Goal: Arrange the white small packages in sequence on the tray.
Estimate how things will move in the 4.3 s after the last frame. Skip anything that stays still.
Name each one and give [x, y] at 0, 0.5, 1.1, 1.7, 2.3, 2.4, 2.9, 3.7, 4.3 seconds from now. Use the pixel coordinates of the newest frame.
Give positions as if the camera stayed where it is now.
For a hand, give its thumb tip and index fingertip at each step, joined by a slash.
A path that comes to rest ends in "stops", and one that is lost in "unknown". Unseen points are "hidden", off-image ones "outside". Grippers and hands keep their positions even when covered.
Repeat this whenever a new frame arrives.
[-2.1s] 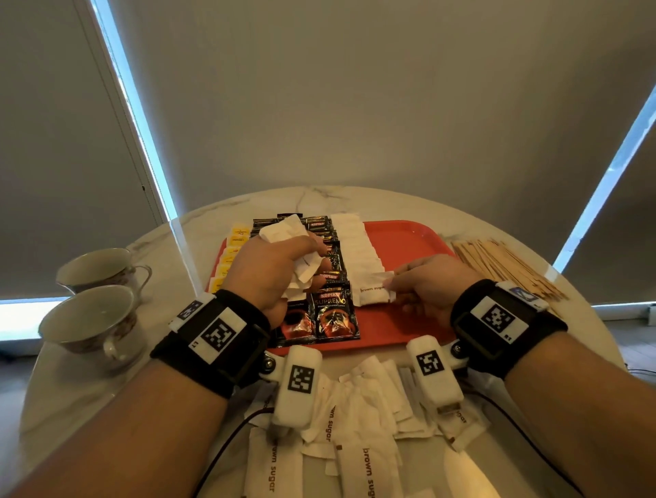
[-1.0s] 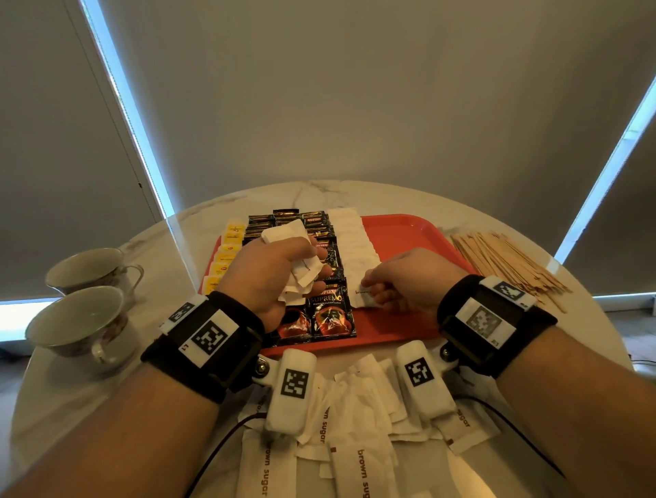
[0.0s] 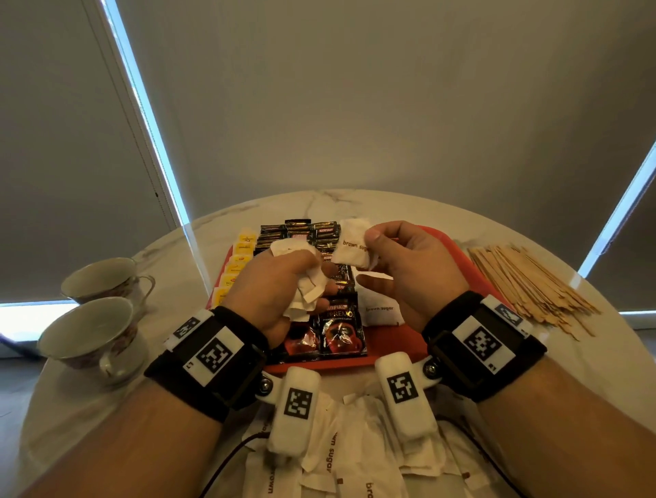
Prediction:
handful of white sugar packets: [301, 275] [291, 266] [294, 267] [293, 267] [296, 269] [295, 269] [294, 268] [296, 260] [290, 255]
white sugar packet: [354, 244] [339, 258] [387, 307] [381, 316] [383, 320] [383, 320] [385, 322] [381, 325] [381, 325]
right hand: [368, 232]/[365, 237] [363, 274]/[362, 266] [401, 311]/[404, 309] [394, 317]/[400, 313] [400, 317]/[404, 307] [405, 319]/[407, 310] [407, 319]/[404, 309] [327, 261]/[329, 274] [338, 261]/[339, 259]

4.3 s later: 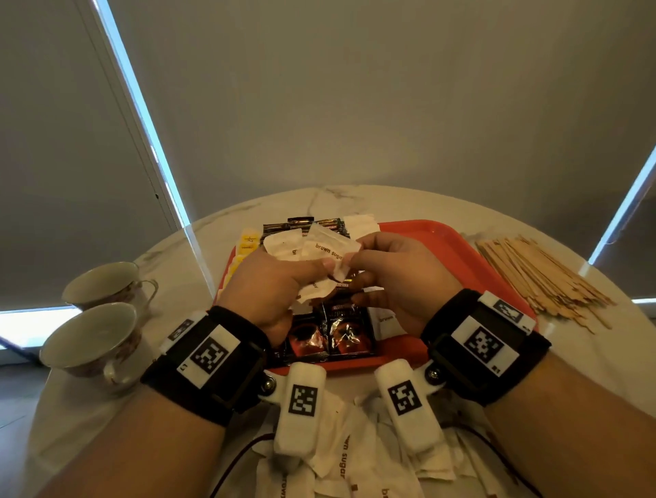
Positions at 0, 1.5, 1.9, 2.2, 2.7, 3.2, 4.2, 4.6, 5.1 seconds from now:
handful of white sugar packets: [295, 255] [304, 275] [304, 251] [286, 245] [286, 243] [284, 247] [287, 246] [283, 249] [281, 250]
white sugar packet: [331, 249] [393, 328] [398, 331] [398, 331] [398, 331] [398, 331] hidden hidden hidden
white sugar packet: hidden hidden hidden [332, 247] [341, 258] [379, 302] [395, 337] stops
left hand: [334, 265]/[329, 246] [314, 276]/[323, 257] [329, 259]/[325, 228] [331, 255]/[322, 232] [329, 248]/[323, 238] [319, 245]/[317, 242] [321, 245]/[318, 240] [318, 247]/[314, 242] [315, 248]/[312, 242]
right hand: [344, 259]/[345, 257] [387, 300]/[386, 306] [348, 252]/[351, 275] [345, 258]/[348, 262] [344, 266]/[347, 262] [392, 292]/[386, 291] [396, 305]/[386, 314] [406, 239]/[413, 254] [405, 222]/[409, 239]

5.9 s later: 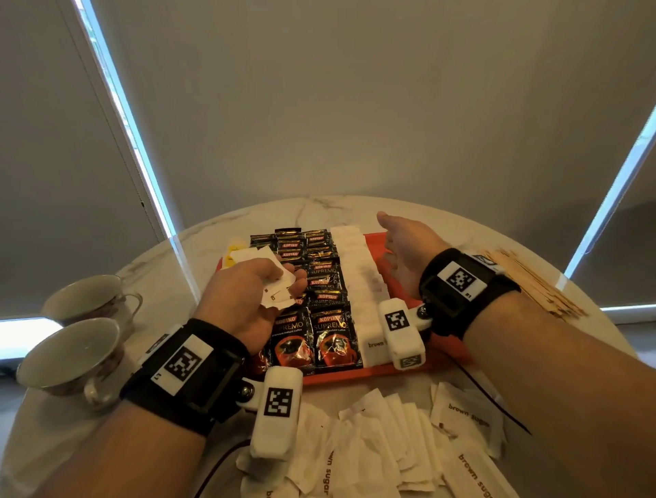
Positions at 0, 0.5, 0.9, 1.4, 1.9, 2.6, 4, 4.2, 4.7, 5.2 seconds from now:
handful of white sugar packets: [265, 273] [271, 267] [286, 273] [272, 280] [271, 283] [266, 269] [271, 261] [268, 258] [262, 251] [263, 254]
white sugar packet: hidden hidden hidden [308, 253] [350, 231] [377, 237] stops
white sugar packet: hidden hidden hidden hidden hidden hidden hidden hidden [306, 243] [311, 258]
left hand: [282, 275]/[280, 257] [291, 256]/[293, 250] [301, 260]/[303, 248] [295, 247]/[296, 250] [285, 269]/[287, 255] [281, 268]/[269, 238] [294, 253]/[293, 244] [296, 248]/[293, 242] [308, 259]/[303, 246] [302, 267]/[289, 254]
right hand: [377, 215]/[388, 230] [359, 201]/[369, 220] [337, 207]/[334, 216] [328, 240]/[321, 245] [359, 240]/[362, 234] [386, 241]/[390, 243] [389, 239]/[378, 238] [345, 222]/[341, 232] [314, 255]/[311, 245] [320, 240]/[312, 251]

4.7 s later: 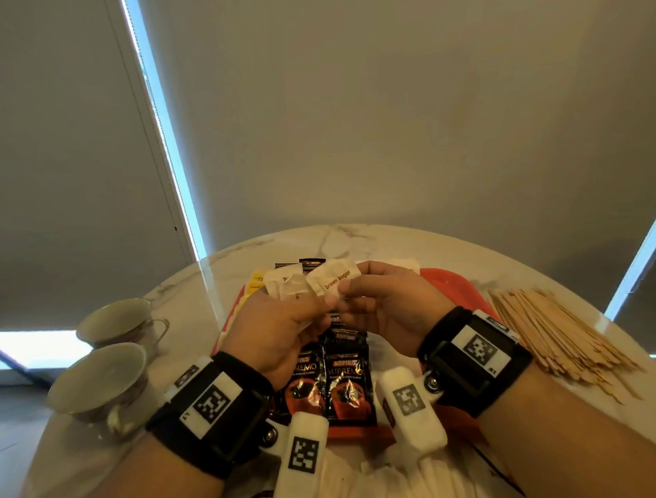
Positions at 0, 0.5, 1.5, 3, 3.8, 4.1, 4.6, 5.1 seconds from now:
handful of white sugar packets: [288, 283] [289, 286] [277, 291] [291, 285] [284, 281] [283, 281] [285, 294] [288, 295]
white sugar packet: [333, 278] [337, 293] [417, 263] hidden [402, 278] [402, 278] [402, 278] hidden
white sugar packet: hidden hidden hidden [333, 283] [331, 281] [331, 289] [408, 256] [408, 279]
left hand: [334, 293]/[328, 279] [327, 301]/[313, 286] [296, 314]/[298, 283] [333, 297]/[328, 283] [329, 297]/[322, 278] [321, 288]/[310, 282] [297, 287]/[307, 280] [294, 286]/[305, 282]
right hand: [339, 289]/[337, 278] [346, 274]/[337, 284] [427, 275]/[424, 278] [336, 290]/[338, 286] [333, 296]/[329, 287] [346, 277]/[339, 283] [420, 262]/[422, 254] [420, 284]/[422, 286]

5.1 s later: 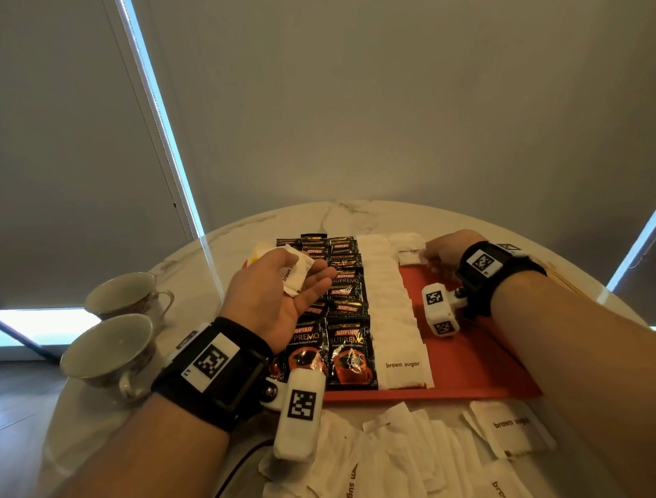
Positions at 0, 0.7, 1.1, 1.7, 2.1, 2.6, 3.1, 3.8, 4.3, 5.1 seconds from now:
handful of white sugar packets: [291, 267] [296, 267] [315, 260] [297, 258] [293, 260] [292, 268] [291, 268] [294, 269] hidden hidden
white sugar packet: hidden hidden hidden [333, 262] [334, 269] [419, 244] [413, 256] [412, 259] hidden hidden
left hand: [297, 258]/[307, 254] [303, 275]/[312, 256] [327, 258]/[325, 250] [333, 274]/[323, 254] [319, 254]/[316, 254] [299, 246]/[314, 255] [303, 251]/[314, 255] [306, 289]/[310, 258] [321, 261]/[328, 259] [329, 273]/[327, 245]
right hand: [422, 258]/[424, 259] [416, 258]/[415, 263] [353, 247]/[351, 259] [341, 260]/[341, 259] [340, 276]/[339, 269] [426, 253]/[429, 250] [423, 264]/[430, 268] [419, 265]/[413, 263] [357, 231]/[346, 247] [356, 241]/[350, 247]

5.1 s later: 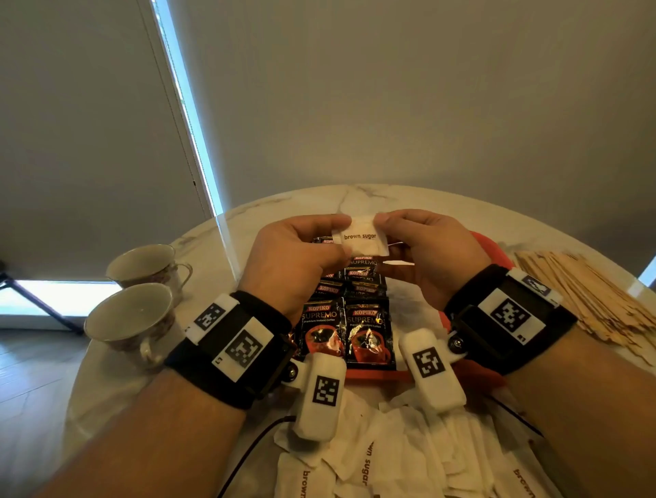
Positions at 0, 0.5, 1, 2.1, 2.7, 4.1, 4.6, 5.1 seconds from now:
white sugar packet: [361, 237] [441, 225] [432, 245] [441, 251] stops
pile of white sugar packets: [392, 449] [392, 449] [392, 449] [392, 449] [392, 449] [380, 351] [344, 326] [293, 290]
left hand: [349, 251]/[349, 222] [326, 231]/[321, 217] [317, 229]/[310, 216] [319, 227]/[312, 218] [354, 425]/[359, 388] [290, 378]/[308, 343] [361, 346]/[367, 305] [301, 312]/[300, 280]
right hand: [378, 219]/[371, 226] [453, 233]/[451, 230] [446, 256]/[453, 256] [450, 195]/[449, 203] [436, 375]/[466, 352] [394, 393]/[371, 347] [357, 350]/[341, 317] [384, 375]/[382, 355]

